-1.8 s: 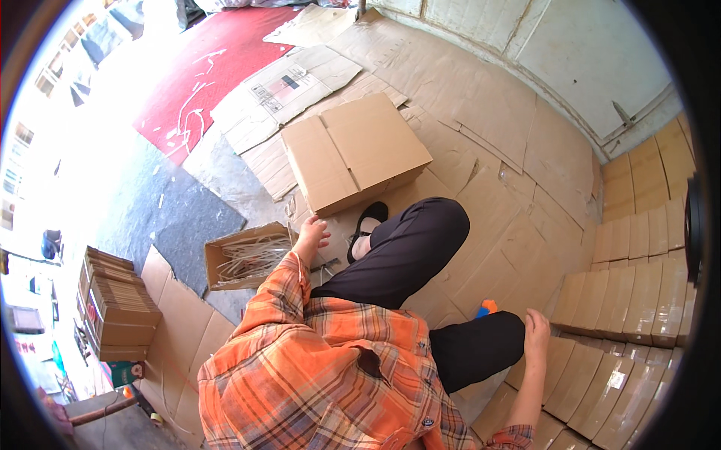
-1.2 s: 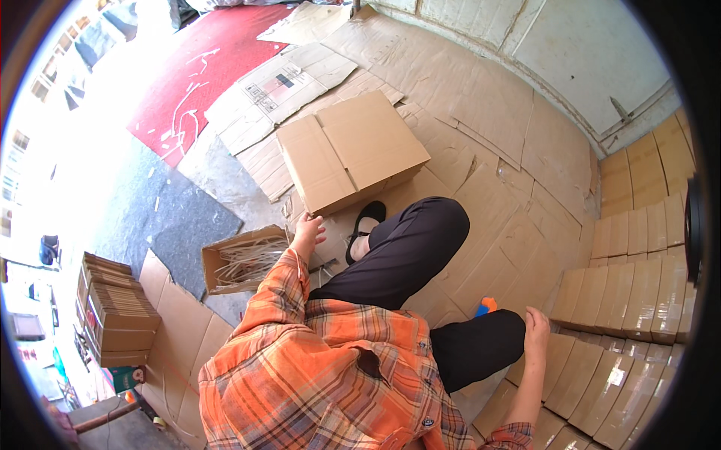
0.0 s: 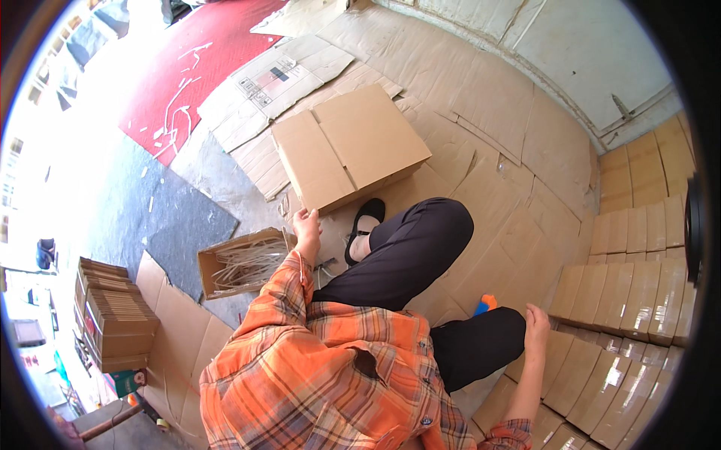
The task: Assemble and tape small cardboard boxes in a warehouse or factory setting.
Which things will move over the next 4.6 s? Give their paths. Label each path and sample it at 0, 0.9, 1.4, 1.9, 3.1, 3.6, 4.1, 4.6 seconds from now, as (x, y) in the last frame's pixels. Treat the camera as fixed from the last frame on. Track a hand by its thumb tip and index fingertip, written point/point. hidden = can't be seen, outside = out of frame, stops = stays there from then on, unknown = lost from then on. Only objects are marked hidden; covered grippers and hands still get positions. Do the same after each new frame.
small brown cardboard box: (350, 144) (349, 144) (349, 144) (353, 154) (444, 131) (489, 209) (538, 223) (490, 231)
left hand: (316, 209)/(309, 206) (312, 208)/(310, 213) (310, 209)/(309, 214) (334, 226)/(334, 233) (371, 187)/(374, 164) (399, 179)/(424, 160) (460, 207)/(472, 190) (502, 220)/(509, 207)
right hand: (530, 312)/(529, 307) (530, 307)/(529, 302) (529, 307)/(530, 302) (531, 308)/(530, 302) (541, 284)/(538, 279) (569, 245)/(548, 230) (564, 270)/(570, 255) (512, 284)/(519, 259)

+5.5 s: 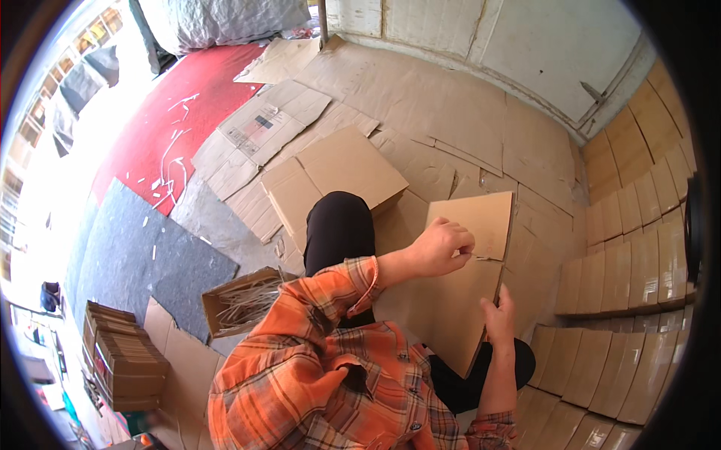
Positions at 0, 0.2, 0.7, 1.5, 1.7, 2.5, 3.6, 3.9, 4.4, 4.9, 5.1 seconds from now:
small brown cardboard box: (456, 281) (465, 279) (459, 272) (450, 266) (448, 263) (452, 262) (447, 261) (444, 260) (451, 258) stops
left hand: (465, 244)/(462, 243) (458, 173)/(454, 152) (432, 300)/(436, 281) (437, 300)/(435, 282) (435, 298)/(432, 279) (432, 295)/(437, 275) (428, 244)/(423, 237) (424, 243)/(421, 231) (434, 245)/(431, 227) (434, 310)/(426, 303) (439, 299)/(428, 295)
right hand: (485, 299)/(486, 282) (489, 297)/(490, 282) (473, 279)/(477, 271) (463, 277)/(457, 278) (468, 259)/(467, 260) (467, 243)/(475, 240) (464, 283)/(478, 273) (462, 284)/(474, 274) (467, 282)/(481, 270) stops

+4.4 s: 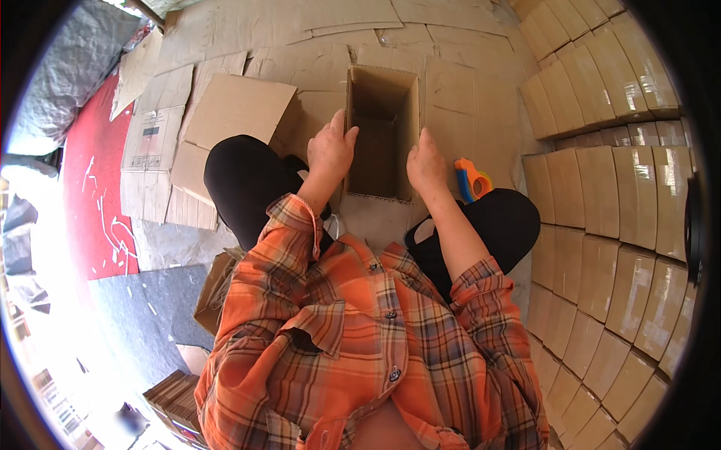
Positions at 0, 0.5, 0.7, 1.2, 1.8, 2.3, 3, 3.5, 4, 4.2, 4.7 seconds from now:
small brown cardboard box: (382, 133) (384, 133) (387, 132) (382, 132) (383, 140) (385, 139) (385, 139) (384, 142) (386, 136) (365, 150) (354, 112)
left hand: (353, 130)/(339, 115) (394, 197)/(381, 194) (393, 182)/(380, 183) (391, 163)/(378, 167) (392, 167)/(381, 171) (391, 166)/(382, 167) (392, 159)/(383, 123) (394, 158)/(385, 132) (406, 150)/(406, 135) (344, 152)/(341, 140) (266, 213)/(266, 210)
right hand: (415, 148)/(425, 128) (418, 146)/(427, 127) (421, 145)/(431, 127) (417, 138)/(428, 113) (398, 98)/(392, 79) (391, 128)/(384, 116) (421, 116)/(435, 96) (401, 122)/(415, 105) (410, 116)/(408, 97) (393, 105)/(395, 88) (310, 98)/(306, 81)

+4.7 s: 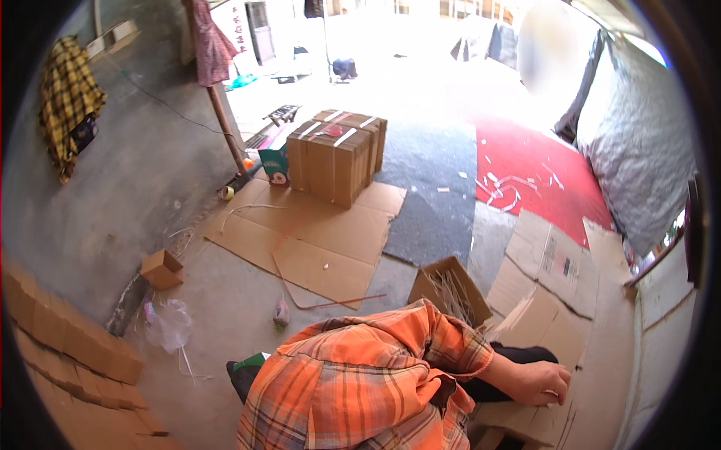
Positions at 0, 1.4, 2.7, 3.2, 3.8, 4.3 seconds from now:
small brown cardboard box: (507, 439) hidden hidden (505, 436) outside (500, 448)
left hand: (552, 404)/(554, 405) (551, 408)/(551, 410) (548, 413)/(547, 416) (529, 418)/(535, 420) (519, 425)/(528, 420) (513, 436)/(520, 431)
right hand: (535, 411)/(547, 411) (552, 371)/(562, 373) (558, 367)/(565, 370) outside outside outside

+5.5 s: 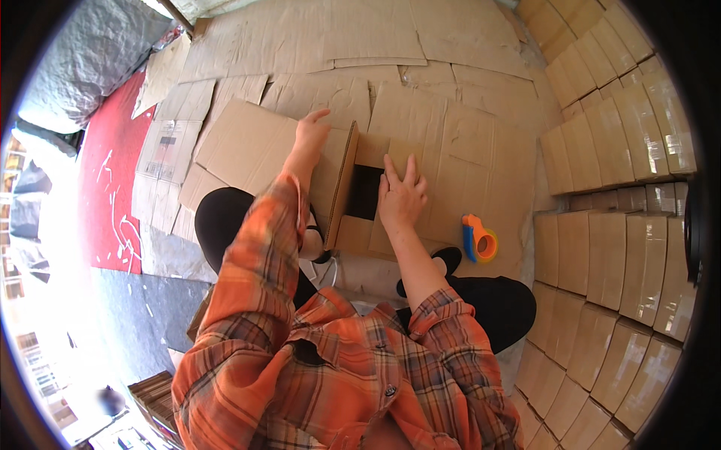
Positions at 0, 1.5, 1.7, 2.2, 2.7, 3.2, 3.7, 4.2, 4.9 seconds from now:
left hand: (327, 121)/(323, 120) (395, 216)/(379, 179) (393, 217)/(378, 180) unknown
right hand: (382, 179)/(385, 159) (399, 157)/(406, 134) (392, 152)/(397, 130) (391, 161)/(394, 138) (390, 161)/(396, 136) (384, 161)/(398, 134) (385, 163)/(398, 139) (387, 162)/(400, 138) (390, 164)/(403, 141)

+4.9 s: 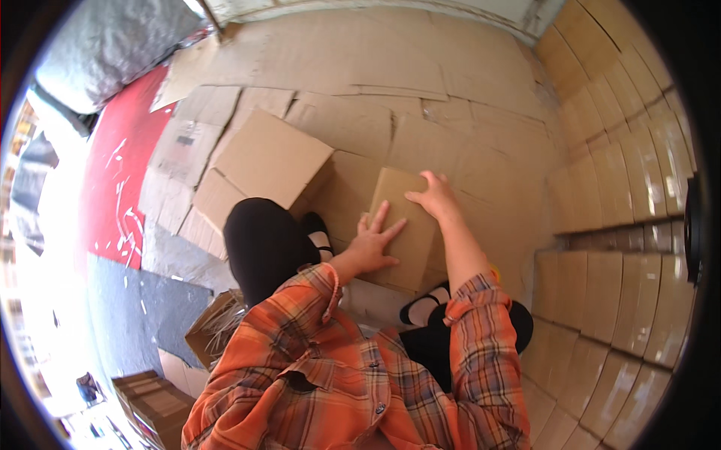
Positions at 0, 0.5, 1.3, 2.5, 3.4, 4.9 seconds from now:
small brown cardboard box: (402, 228) (397, 227) (403, 226) (399, 241) stops
orange and blue tape dispenser: (495, 274) (495, 274) (477, 270) (408, 190) (411, 195) (414, 203)
left hand: (392, 264)/(402, 221) (381, 258)/(394, 217) (381, 259)/(394, 218) (396, 257)/(404, 226) (381, 185)/(384, 190) (376, 202)/(371, 194)
right hand: (406, 196)/(420, 174) (500, 201)/(504, 191) (463, 284)/(475, 282) (417, 183)/(421, 189) (416, 189)/(428, 199) (414, 194)/(436, 204)

